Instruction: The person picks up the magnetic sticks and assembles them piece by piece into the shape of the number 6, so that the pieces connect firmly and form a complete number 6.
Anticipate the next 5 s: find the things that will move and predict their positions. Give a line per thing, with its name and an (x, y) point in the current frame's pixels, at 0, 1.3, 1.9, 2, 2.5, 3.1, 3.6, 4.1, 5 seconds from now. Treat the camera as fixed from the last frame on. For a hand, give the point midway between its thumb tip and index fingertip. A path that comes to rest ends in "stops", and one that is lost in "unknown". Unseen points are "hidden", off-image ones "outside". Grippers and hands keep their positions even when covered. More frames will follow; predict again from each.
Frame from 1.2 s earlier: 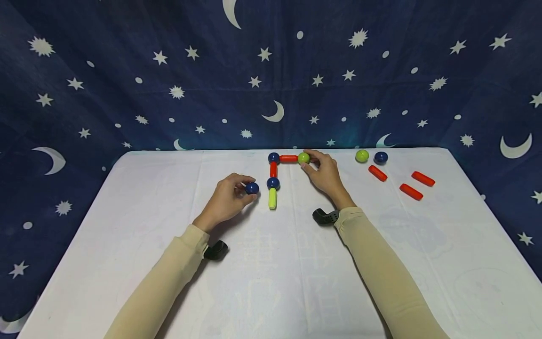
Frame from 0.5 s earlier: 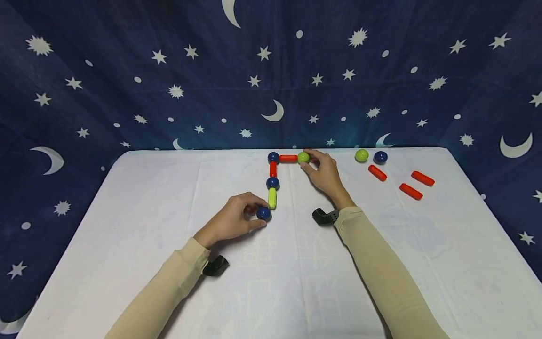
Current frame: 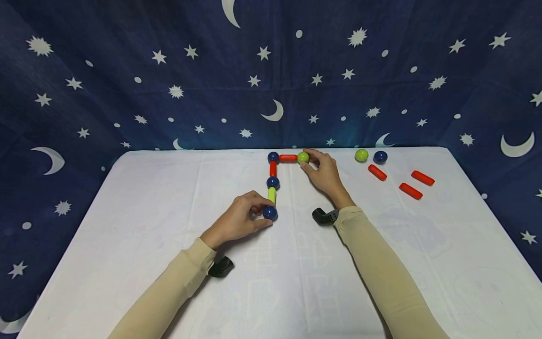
left hand: (274, 217) (279, 214) (276, 181) stops
right hand: (304, 156) (305, 156) (304, 157) (305, 156) (304, 156) (305, 155) (309, 154) (326, 156) (377, 163)

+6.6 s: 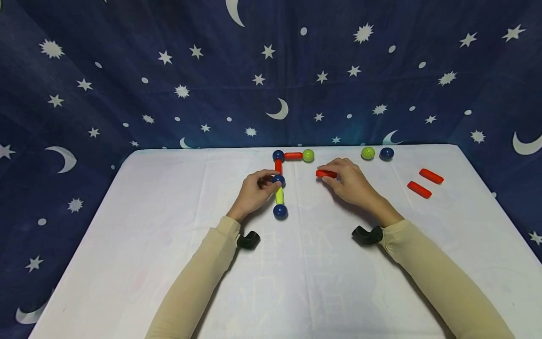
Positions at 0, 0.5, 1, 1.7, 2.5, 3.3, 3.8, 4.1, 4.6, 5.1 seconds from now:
red magnetic stick: (327, 174) (303, 178) (296, 180) stops
right hand: (323, 175) (300, 180) (292, 181) (298, 178) (355, 169) (397, 163) (415, 175) (417, 179) (414, 184) (416, 186)

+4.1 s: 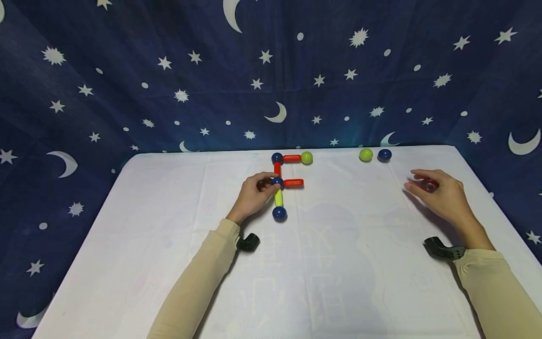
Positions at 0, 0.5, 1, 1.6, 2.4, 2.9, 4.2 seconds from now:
red magnetic stick: (417, 190) (417, 190) (418, 190) (418, 187) (395, 184) (374, 177) (315, 194)
right hand: (414, 179) (412, 185) (413, 187) (412, 185) (388, 184) (368, 178) (308, 196)

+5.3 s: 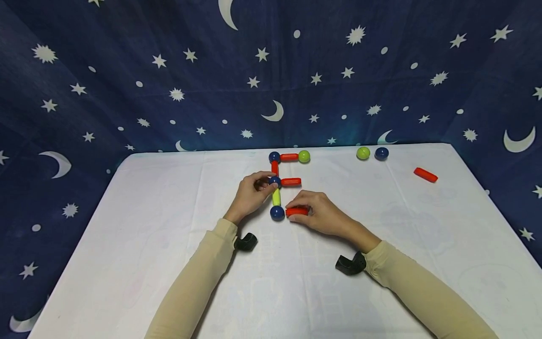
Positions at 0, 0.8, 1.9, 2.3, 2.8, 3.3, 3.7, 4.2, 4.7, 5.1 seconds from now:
lime green magnetic ball: (363, 153) (363, 153) (363, 153) (363, 153) (363, 153) (363, 153) (363, 153) (360, 153) (352, 156) (339, 159)
right hand: (289, 215) (287, 216) (314, 186) (336, 168) (357, 155) (367, 149) (367, 148) (363, 151) (355, 154) (340, 159)

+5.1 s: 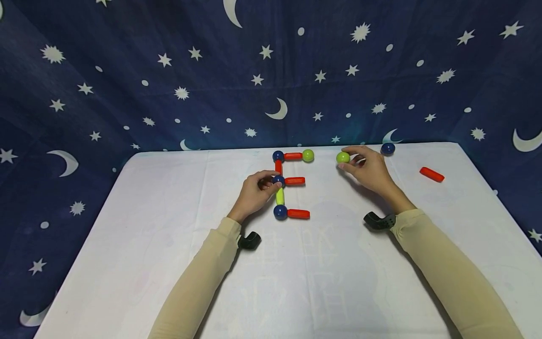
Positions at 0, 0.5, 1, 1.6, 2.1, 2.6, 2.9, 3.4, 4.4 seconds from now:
lime green magnetic ball: (343, 158) (323, 169) (314, 177) stops
right hand: (345, 157) (324, 169) (314, 178) (311, 181) (314, 180) (343, 170) (366, 167) (397, 165) (430, 165)

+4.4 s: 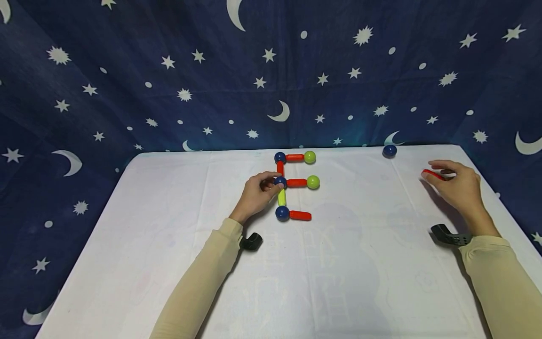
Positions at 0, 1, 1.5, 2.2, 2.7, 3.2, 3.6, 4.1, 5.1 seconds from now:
red magnetic stick: (434, 175) (429, 173) (411, 170) (386, 179) (364, 184) (340, 193) (326, 198) (318, 198) (316, 198)
right hand: (432, 167) (430, 167) (414, 165) (386, 174) (364, 180) (339, 189) (324, 195) (316, 195) (314, 194)

